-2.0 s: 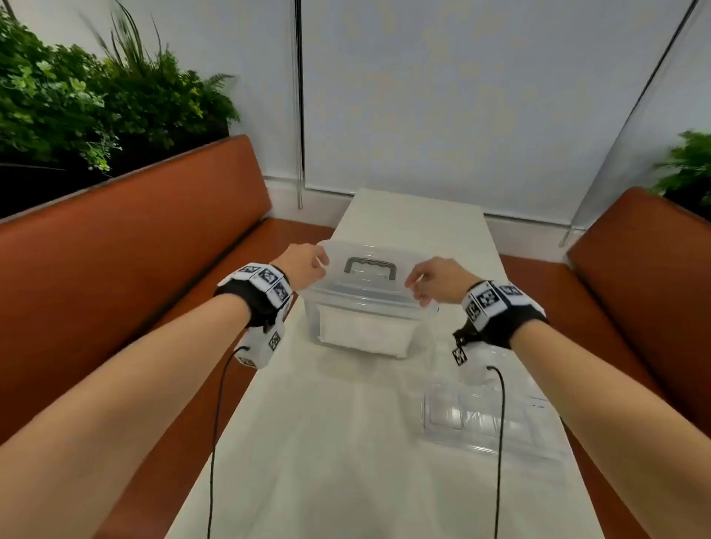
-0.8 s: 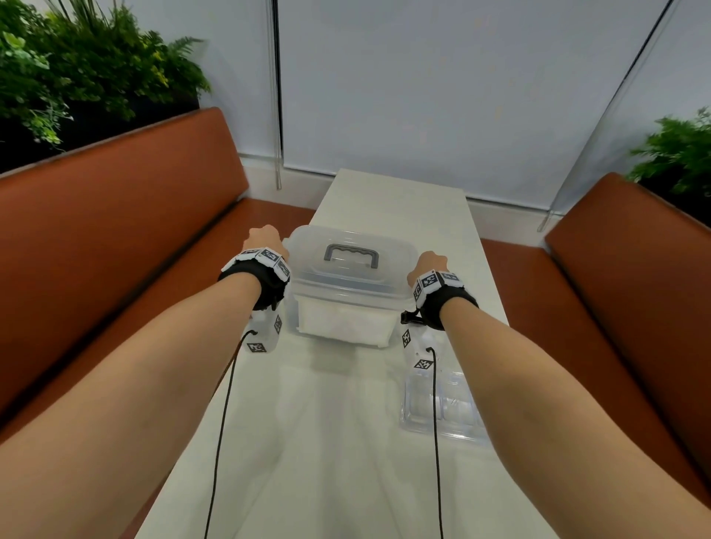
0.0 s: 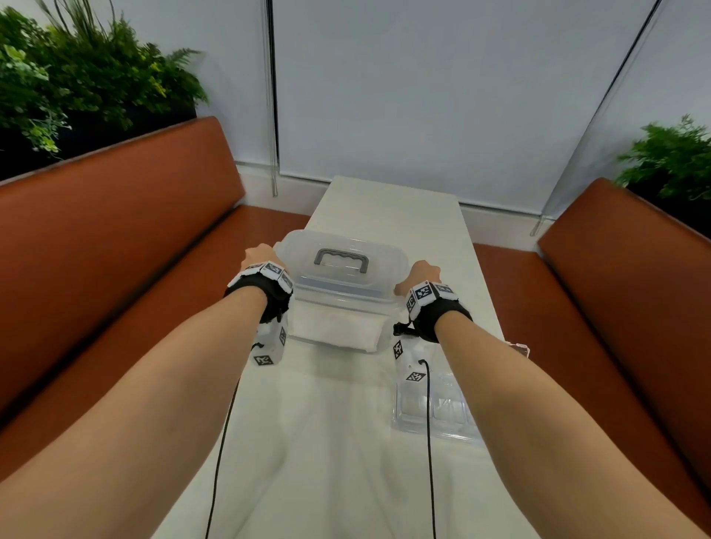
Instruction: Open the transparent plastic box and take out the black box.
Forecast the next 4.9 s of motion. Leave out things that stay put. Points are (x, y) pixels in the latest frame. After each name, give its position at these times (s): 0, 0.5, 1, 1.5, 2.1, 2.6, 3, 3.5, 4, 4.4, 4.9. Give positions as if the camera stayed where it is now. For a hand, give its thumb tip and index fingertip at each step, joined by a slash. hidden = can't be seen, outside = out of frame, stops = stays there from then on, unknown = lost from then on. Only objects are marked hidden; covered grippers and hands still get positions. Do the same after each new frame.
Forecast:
clear plastic lid with grey handle: (341, 266) (342, 256) (420, 244) (500, 249) (470, 315) (451, 324) stops
black cardboard box with hinged lid: hidden (372, 286) (372, 286) (372, 286) (372, 286) (372, 286) (372, 286) (372, 286) (372, 286) (306, 275) (303, 272)
left hand: (276, 255)/(269, 270) (286, 231)/(270, 243) (360, 211)/(348, 197) (422, 269)/(394, 260) (419, 292)/(402, 288) (419, 293)/(406, 291) (418, 291)/(405, 291) (333, 254)/(324, 244) (278, 264)/(274, 250) (279, 263)/(275, 246) (280, 263)/(274, 244)
right hand: (403, 287)/(408, 288) (404, 272)/(413, 272) (477, 247)/(491, 246) (547, 275)/(551, 279) (515, 334)/(526, 345) (504, 368)/(509, 363) (520, 309)/(517, 312) (380, 242)/(377, 243) (364, 289)/(378, 286) (362, 298)/(380, 302) (353, 280)/(374, 281)

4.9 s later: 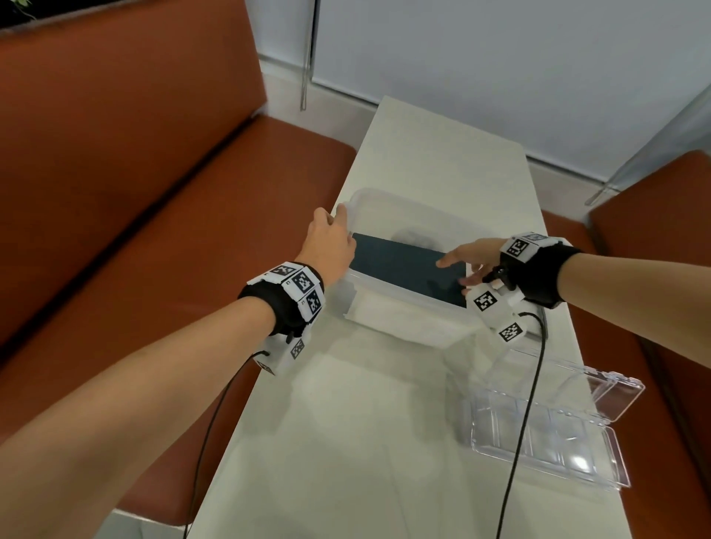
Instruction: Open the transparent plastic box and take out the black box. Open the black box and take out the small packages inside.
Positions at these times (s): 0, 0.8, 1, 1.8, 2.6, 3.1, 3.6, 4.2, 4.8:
black cardboard box with hinged lid: (408, 269) (412, 273) (414, 269) (456, 245) (444, 484) (387, 512) outside outside (372, 441)
left hand: (351, 232)/(343, 203) (359, 235)/(354, 207) (358, 235)/(351, 208) (363, 226)/(351, 200) (347, 413)/(345, 381) (325, 478)/(308, 438) (309, 511)/(296, 469) (338, 440)/(321, 439) (326, 351)/(316, 338)
right hand: (438, 264)/(458, 267) (445, 286)/(462, 285) (445, 274)/(465, 274) (468, 215)/(501, 210) (506, 447)/(491, 443) (448, 493)/(447, 491) outside (519, 452)/(496, 452) (478, 377)/(477, 386)

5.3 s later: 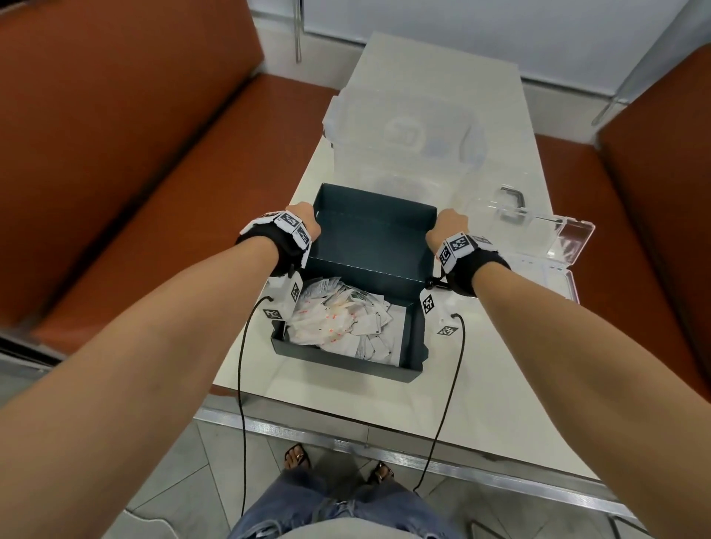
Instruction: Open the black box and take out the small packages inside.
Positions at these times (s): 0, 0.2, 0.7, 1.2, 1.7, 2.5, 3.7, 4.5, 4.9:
bunch of small white packets: (342, 319) (342, 319) (342, 319) (349, 326) (357, 319) (347, 326) (339, 267) (357, 243) (357, 242)
left hand: (311, 229)/(307, 230) (315, 215)/(305, 206) (331, 302)/(325, 292) (349, 354)/(346, 284) (345, 333)/(351, 301) (339, 347)/(349, 290) (350, 263)/(349, 257) (365, 239)/(364, 209) (343, 204)/(338, 207)
right hand: (439, 233)/(439, 237) (443, 218)/(443, 220) (360, 305)/(359, 299) (362, 358)/(357, 311) (376, 342)/(370, 325) (364, 344)/(357, 310) (376, 279)/(366, 238) (373, 235)/(376, 215) (371, 239)/(359, 228)

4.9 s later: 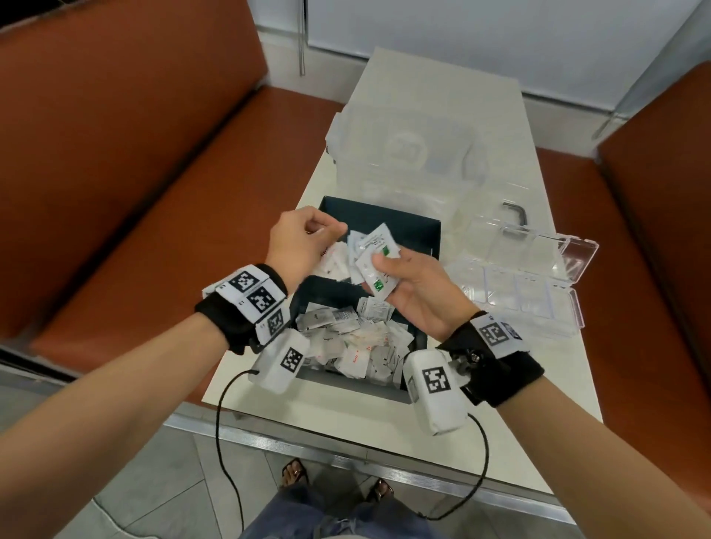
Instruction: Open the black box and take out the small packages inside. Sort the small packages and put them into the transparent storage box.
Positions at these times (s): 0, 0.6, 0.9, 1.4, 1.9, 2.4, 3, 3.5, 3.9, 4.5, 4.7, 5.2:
bunch of small white packets: (359, 261) (363, 257) (374, 256) (408, 248) (417, 243) (410, 246) (412, 251) (420, 254) (432, 263) (437, 248) (429, 251) (419, 256)
white Stevia packet: hidden hidden hidden (450, 251) (486, 268) (468, 285) (462, 290) (480, 292) (480, 292) (480, 292) (480, 292) hidden
white Stevia packet: hidden hidden hidden hidden hidden hidden hidden (431, 231) (464, 248) (476, 246) (498, 229) (465, 290)
left hand: (345, 223)/(340, 225) (356, 197)/(383, 222) (389, 243)/(409, 230) (436, 245)/(429, 239) (437, 240)/(428, 233) (432, 242)/(421, 236) (435, 247)/(422, 243) (443, 244)/(434, 244) (460, 264)/(452, 246) (465, 247)/(458, 228) (453, 250)/(447, 231) (442, 255)/(437, 237)
right hand: (373, 259)/(361, 248) (369, 254)/(357, 246) (369, 249)/(379, 245) (431, 256)/(443, 256) (486, 259)/(482, 261) (476, 268)/(462, 268) (459, 288)/(455, 282) (474, 250)/(464, 253) (452, 238)/(456, 236) (467, 263)/(470, 258) (497, 236)/(503, 229) (470, 275)/(461, 275)

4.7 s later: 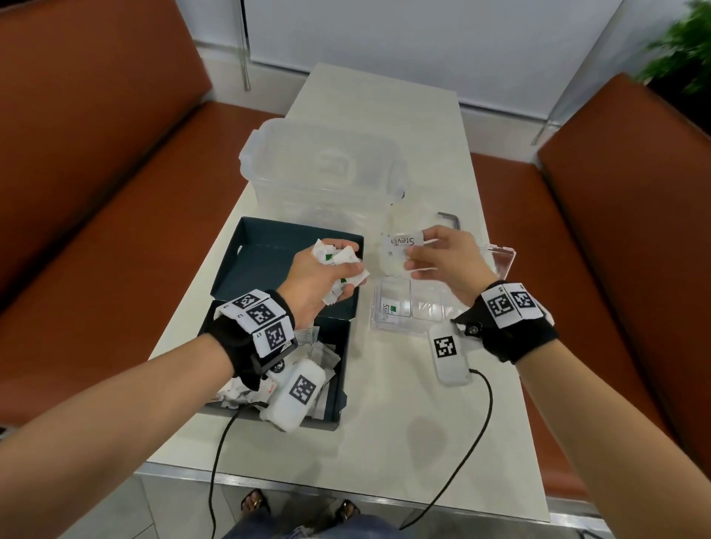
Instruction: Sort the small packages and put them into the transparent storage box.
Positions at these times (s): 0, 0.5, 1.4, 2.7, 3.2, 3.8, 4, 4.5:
bunch of small white packets: (339, 270) (330, 276) (328, 281) (368, 286) (367, 284) (368, 284) (366, 284) (362, 281)
white Stevia packet: (402, 244) (392, 305) stops
left hand: (362, 268)/(357, 248) (353, 273)/(348, 254) (349, 274)/(345, 261) (384, 277)/(389, 268) (382, 275)/(386, 265) (384, 276)/(388, 267) (383, 274)/(386, 265) (379, 269)/(389, 258)
right hand: (407, 251)/(412, 243) (397, 289)/(391, 288) (388, 271)/(388, 275) (426, 297)/(422, 292) (431, 297)/(430, 298) (429, 309)/(425, 304) (432, 301)/(423, 303) (375, 275)/(386, 252)

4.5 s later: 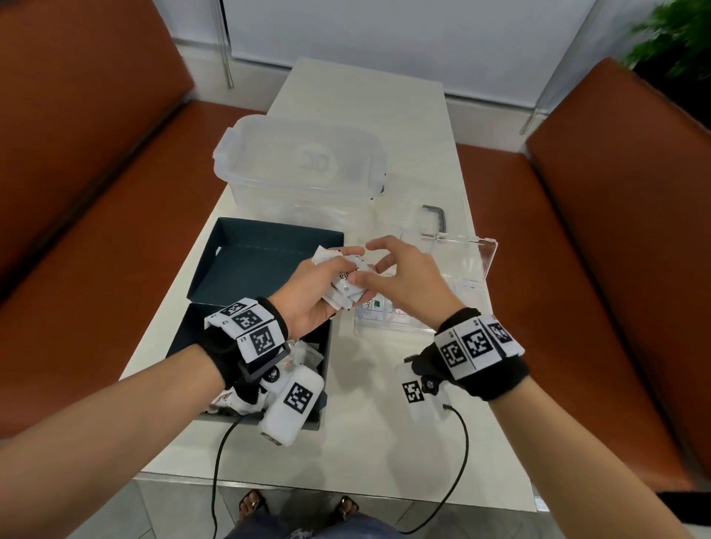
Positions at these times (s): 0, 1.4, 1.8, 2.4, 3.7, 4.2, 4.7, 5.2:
bunch of small white packets: (339, 278) (328, 266) (321, 267) (321, 269) (336, 267) (330, 261) (345, 255) (349, 247)
white Stevia packet: (350, 281) (374, 297) (370, 299) (370, 303) hidden hidden hidden hidden
white Stevia packet: hidden (334, 270) (326, 271) (327, 268) (377, 304) (370, 301) (372, 299) (376, 299)
white Stevia packet: hidden hidden hidden hidden (347, 275) (340, 270) (353, 262) (366, 259)
left hand: (356, 266)/(366, 253) (338, 252)/(342, 246) (331, 254)/(335, 247) (328, 257)/(339, 246) (348, 251)/(349, 243) (342, 244)/(347, 239) (357, 239)/(361, 237) (365, 247)/(368, 230)
right hand: (351, 272)/(363, 247) (383, 282)/(374, 282) (369, 299)/(372, 287) (365, 245)/(361, 248) (377, 289)/(369, 284) (363, 301)/(369, 293) (361, 296)/(368, 285) (372, 239)/(378, 234)

